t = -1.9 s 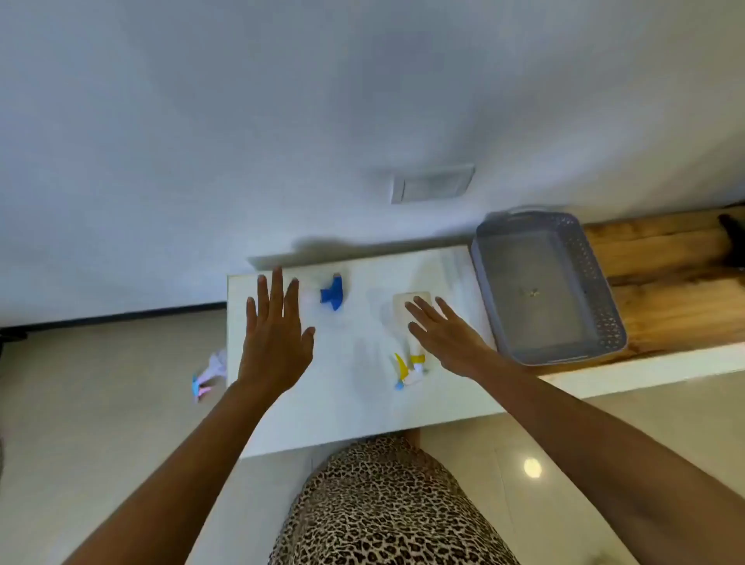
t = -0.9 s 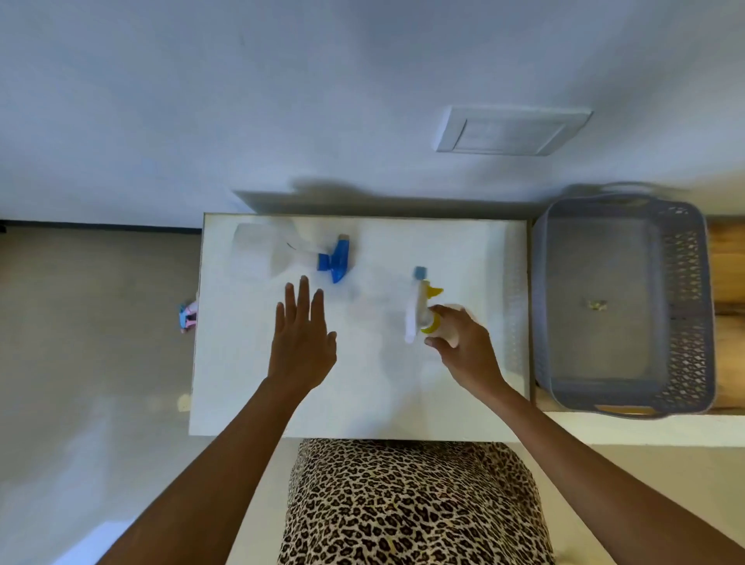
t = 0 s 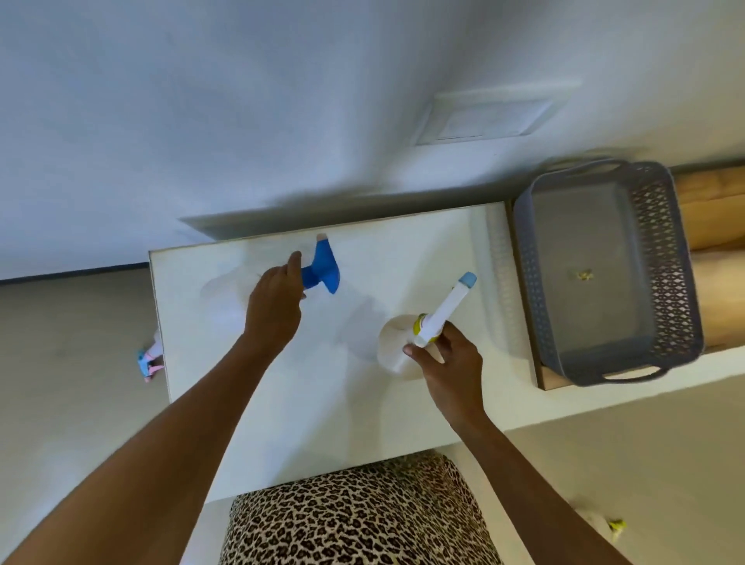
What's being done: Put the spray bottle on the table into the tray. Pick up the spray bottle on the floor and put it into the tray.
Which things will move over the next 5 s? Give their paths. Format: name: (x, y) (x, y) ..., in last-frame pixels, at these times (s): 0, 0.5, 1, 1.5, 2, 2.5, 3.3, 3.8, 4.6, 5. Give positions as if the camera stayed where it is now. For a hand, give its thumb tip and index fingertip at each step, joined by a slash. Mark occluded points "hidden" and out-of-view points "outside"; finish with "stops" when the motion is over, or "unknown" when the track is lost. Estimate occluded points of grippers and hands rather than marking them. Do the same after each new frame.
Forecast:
spray bottle with yellow trigger and light blue nozzle: (416, 337) (605, 343) (681, 315) (660, 320) (664, 318) stops
clear spray bottle with solid blue head: (262, 291) (439, 329) (609, 335) (657, 329) (620, 328) (621, 333) (615, 332) stops
left hand: (299, 291)/(295, 252) (442, 316)/(426, 270) (627, 323)/(599, 282) (675, 328)/(650, 293) (636, 342)/(627, 308) (641, 354)/(637, 312) outside outside outside (621, 552)/(623, 521)
right hand: (408, 348)/(418, 319) (612, 353)/(639, 338) (699, 318)/(713, 307) (672, 328)/(686, 319) (679, 326)/(690, 317) (677, 335)/(697, 315) outside outside outside (633, 550)/(624, 554)

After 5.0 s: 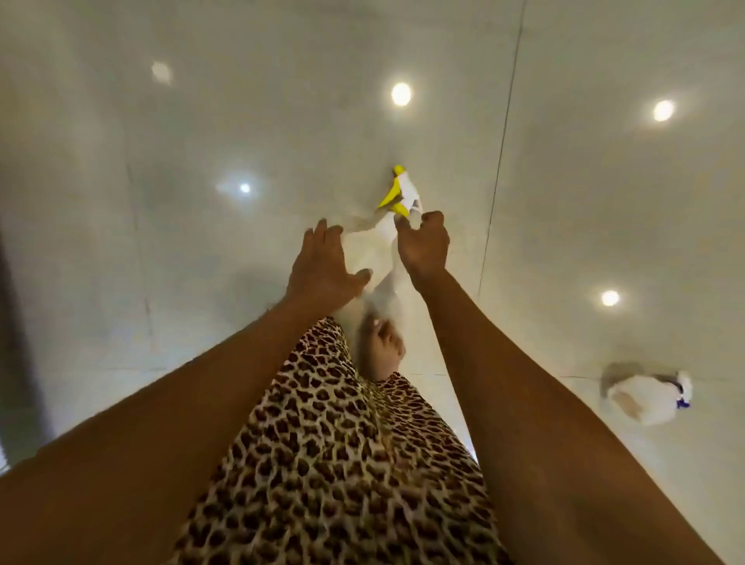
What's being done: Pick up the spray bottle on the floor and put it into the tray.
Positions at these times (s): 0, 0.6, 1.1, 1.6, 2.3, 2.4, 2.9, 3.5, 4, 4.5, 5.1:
left hand: (369, 266)/(336, 221) (378, 284)/(346, 236) unknown
right hand: (397, 215)/(417, 220) (372, 213)/(375, 222) unknown

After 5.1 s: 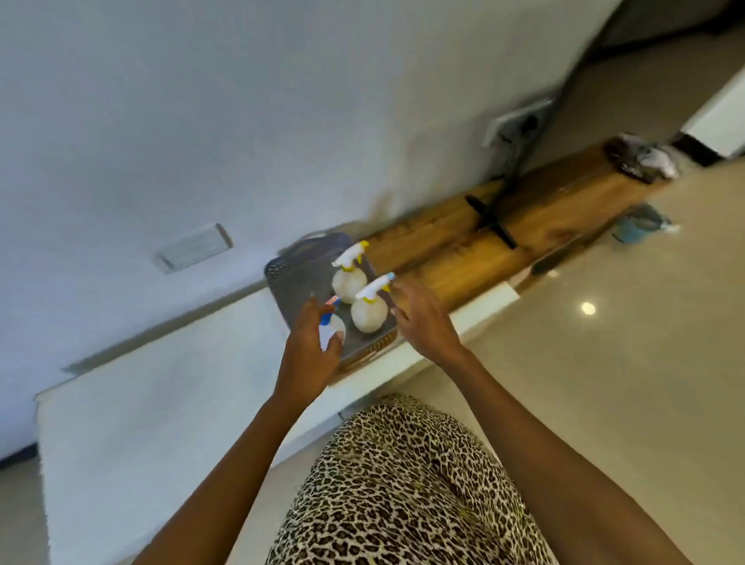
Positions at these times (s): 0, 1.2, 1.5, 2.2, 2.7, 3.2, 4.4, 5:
left hand: (342, 330)/(329, 297) outside outside outside outside outside unknown
right hand: (397, 310)/(393, 285) outside outside outside outside outside unknown

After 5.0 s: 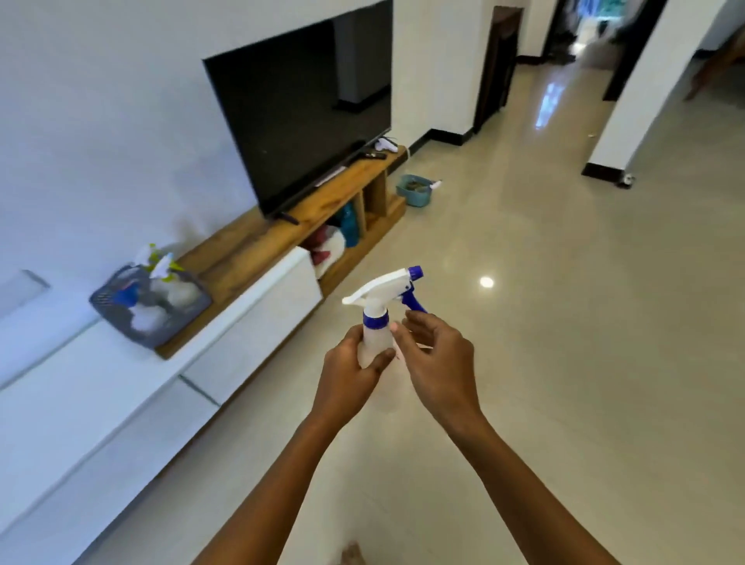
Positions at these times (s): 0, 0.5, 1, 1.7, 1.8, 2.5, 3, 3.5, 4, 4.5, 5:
spray bottle with white head and dark blue trigger: (376, 341) (213, 304) (129, 261) (78, 250) (85, 260) (125, 302) (134, 301) stops
left hand: (395, 346)/(378, 320) (210, 296)/(191, 279) (124, 246)/(99, 239) (15, 248)/(4, 248) (10, 249)/outside (18, 256)/(9, 258) (15, 264)/(9, 267) outside outside outside outside
right hand: (393, 322)/(401, 310) (181, 264)/(191, 225) (108, 213)/(102, 207) (69, 214)/(66, 209) (75, 226)/(71, 221) (111, 274)/(109, 273) (118, 273)/(111, 271) (61, 273)/(58, 269) outside outside outside

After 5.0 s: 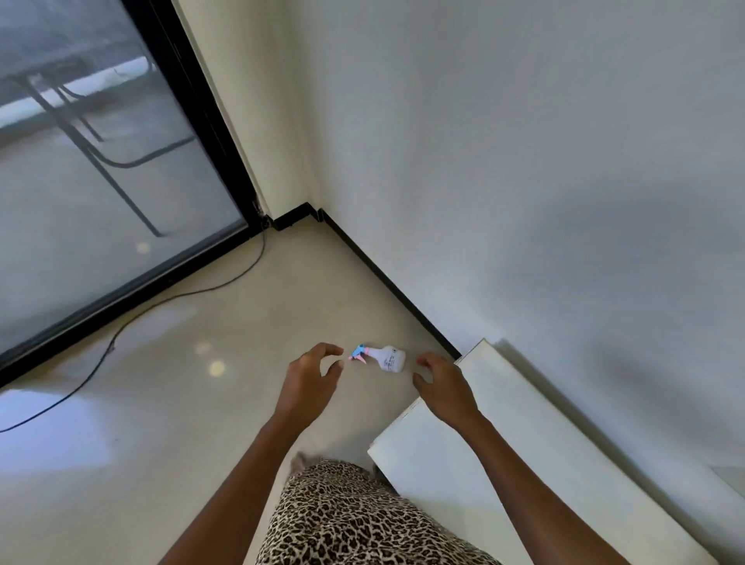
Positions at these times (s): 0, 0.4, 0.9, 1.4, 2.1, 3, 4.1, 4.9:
spray bottle with pink and light blue head: (384, 358) (384, 358) (384, 358) (385, 353) (373, 351) (359, 348) outside outside
left hand: (338, 359)/(341, 350) (311, 317)/(315, 313) (316, 309)/(312, 315) (331, 361)/(327, 366) (332, 333)/(331, 335) (380, 344)/(387, 311) outside outside
right hand: (415, 372)/(416, 359) (381, 333)/(389, 328) (366, 335)/(370, 337) (370, 355)/(370, 349) (356, 336)/(361, 335) (359, 306)/(393, 301) unknown

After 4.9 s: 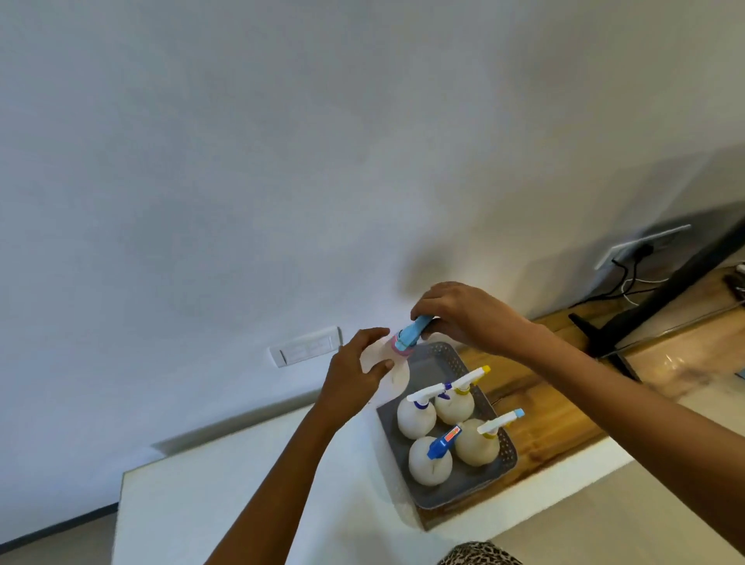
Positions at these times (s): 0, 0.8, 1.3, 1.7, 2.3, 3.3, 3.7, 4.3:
spray bottle with pink and light blue head: (388, 363) (450, 350) (452, 355) (452, 353) (467, 350) hidden hidden hidden
left hand: (393, 353)/(386, 326) (413, 356)/(405, 347) (417, 371)/(409, 363) (417, 378)/(408, 370) (380, 426)/(372, 415) unknown
right hand: (424, 327)/(415, 313) (471, 340)/(456, 332) (469, 352)/(456, 347) (465, 350)/(449, 332) (428, 372)/(414, 356) unknown

